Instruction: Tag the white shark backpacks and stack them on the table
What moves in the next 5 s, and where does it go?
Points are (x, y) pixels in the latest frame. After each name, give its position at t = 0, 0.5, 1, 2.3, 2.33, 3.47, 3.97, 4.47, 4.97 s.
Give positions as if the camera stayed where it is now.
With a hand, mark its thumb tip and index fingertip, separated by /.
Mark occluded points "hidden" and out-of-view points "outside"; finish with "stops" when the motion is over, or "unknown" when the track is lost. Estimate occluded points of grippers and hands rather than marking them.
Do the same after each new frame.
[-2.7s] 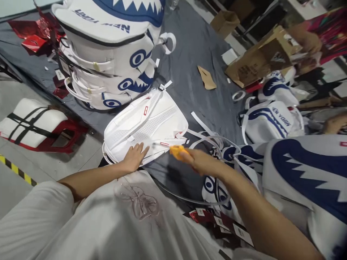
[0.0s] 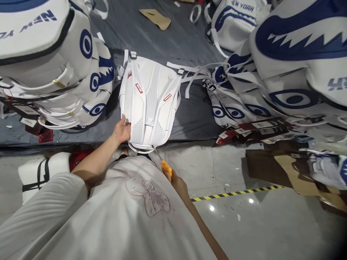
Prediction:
orange air blow gun: (166, 170) (157, 167) (168, 160) (170, 146) (171, 147) hidden (191, 96) (182, 103) (173, 110)
white shark backpack: (149, 103) (149, 103) (155, 100) (157, 97) (158, 98) (187, 79) (175, 84) (170, 90) (174, 87)
left hand: (123, 114)/(138, 117) (138, 137)/(135, 125) (161, 121)/(169, 111) (167, 120)/(165, 117) (168, 117)/(165, 116) (186, 75)/(180, 76) (179, 80)/(170, 86) (171, 75)/(165, 84) (180, 84)/(171, 89)
right hand: (168, 174)/(168, 174) (156, 169)/(157, 170) (171, 159)/(164, 159) (173, 149)/(165, 149) (173, 148)/(165, 148) unknown

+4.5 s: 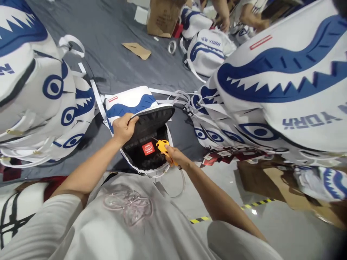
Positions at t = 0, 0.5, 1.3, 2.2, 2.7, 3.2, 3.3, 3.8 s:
orange air blow gun: (160, 131) (152, 138) (166, 160) (156, 154) (151, 152) (143, 136) (147, 134) (155, 133)
white shark backpack: (140, 129) (142, 127) (139, 126) (153, 123) (144, 123) (145, 118) (146, 118) (142, 119)
left hand: (137, 116)/(135, 121) (145, 126)/(141, 127) (139, 118)/(137, 121) (147, 125)/(142, 126) (142, 121)/(138, 122) (125, 113)/(123, 119) (126, 113)/(124, 118) (125, 109)/(123, 115)

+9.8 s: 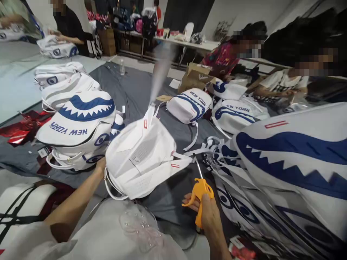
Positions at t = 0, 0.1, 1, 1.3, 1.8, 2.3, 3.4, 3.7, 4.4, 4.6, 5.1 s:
orange air blow gun: (201, 194) (196, 194) (152, 175) (153, 152) (137, 173) (146, 173) (175, 197) (186, 182) (152, 223) (145, 218) (158, 212)
white shark backpack: hidden (140, 164) (136, 164) (135, 166) (135, 168) (134, 166) (130, 167) (135, 162) (137, 163) (138, 162) (138, 171)
right hand: (204, 192)/(193, 192) (199, 192)/(190, 193) (150, 174)/(151, 176) (151, 155)/(154, 159) (133, 167)/(138, 170) (142, 180)/(152, 188) (170, 198)/(173, 207) (183, 179)/(190, 183) (150, 229)/(154, 230) (141, 223)/(146, 220) (158, 216)/(160, 208)

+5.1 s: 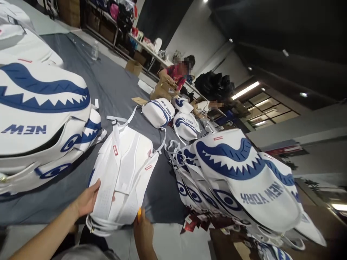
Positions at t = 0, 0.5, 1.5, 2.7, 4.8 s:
orange air blow gun: (139, 214) (137, 230) outside (128, 240) (143, 233)
white shark backpack: (122, 177) (124, 172) (129, 162) (132, 165) (144, 177)
right hand: (140, 217)/(140, 210) (141, 217)/(141, 206) outside (125, 245)/(126, 236) (143, 234)/(143, 226)

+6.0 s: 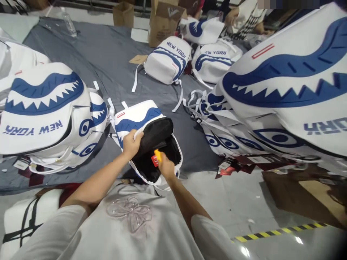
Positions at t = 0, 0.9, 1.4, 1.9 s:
orange air blow gun: (158, 156) (160, 154) (159, 157) (183, 164)
right hand: (158, 161)/(159, 154) (155, 155)/(156, 154) (155, 159)/(157, 158) (184, 171)/(186, 168)

